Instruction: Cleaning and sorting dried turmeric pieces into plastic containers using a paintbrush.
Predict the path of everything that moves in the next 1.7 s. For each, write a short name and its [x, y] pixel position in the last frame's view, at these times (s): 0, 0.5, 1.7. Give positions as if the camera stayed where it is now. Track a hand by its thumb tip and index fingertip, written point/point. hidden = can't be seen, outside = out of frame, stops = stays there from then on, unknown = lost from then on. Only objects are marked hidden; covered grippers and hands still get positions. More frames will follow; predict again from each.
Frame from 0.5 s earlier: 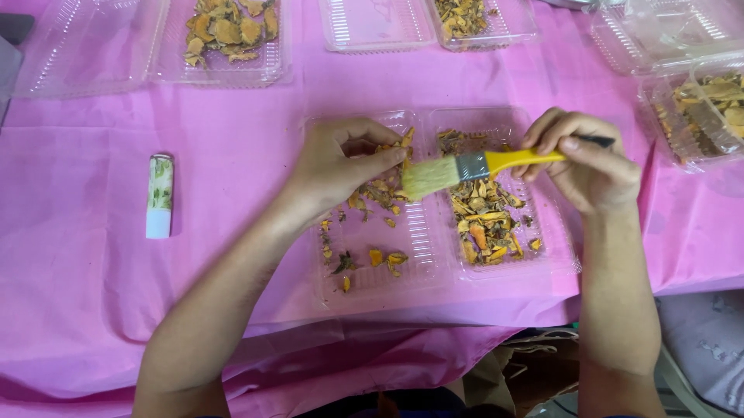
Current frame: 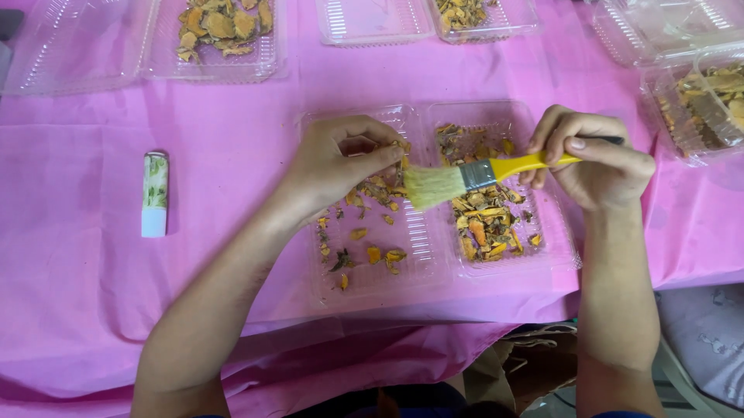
yellow-handled paintbrush: [502, 168] [560, 66] [566, 69]
dried turmeric piece: [401, 149] [434, 159] hidden
left hand: [400, 155]/[402, 146] [444, 169]/[449, 169] [413, 285]/[433, 164]
right hand: [565, 153]/[552, 162] [626, 83]/[610, 84] [632, 79]/[615, 86]

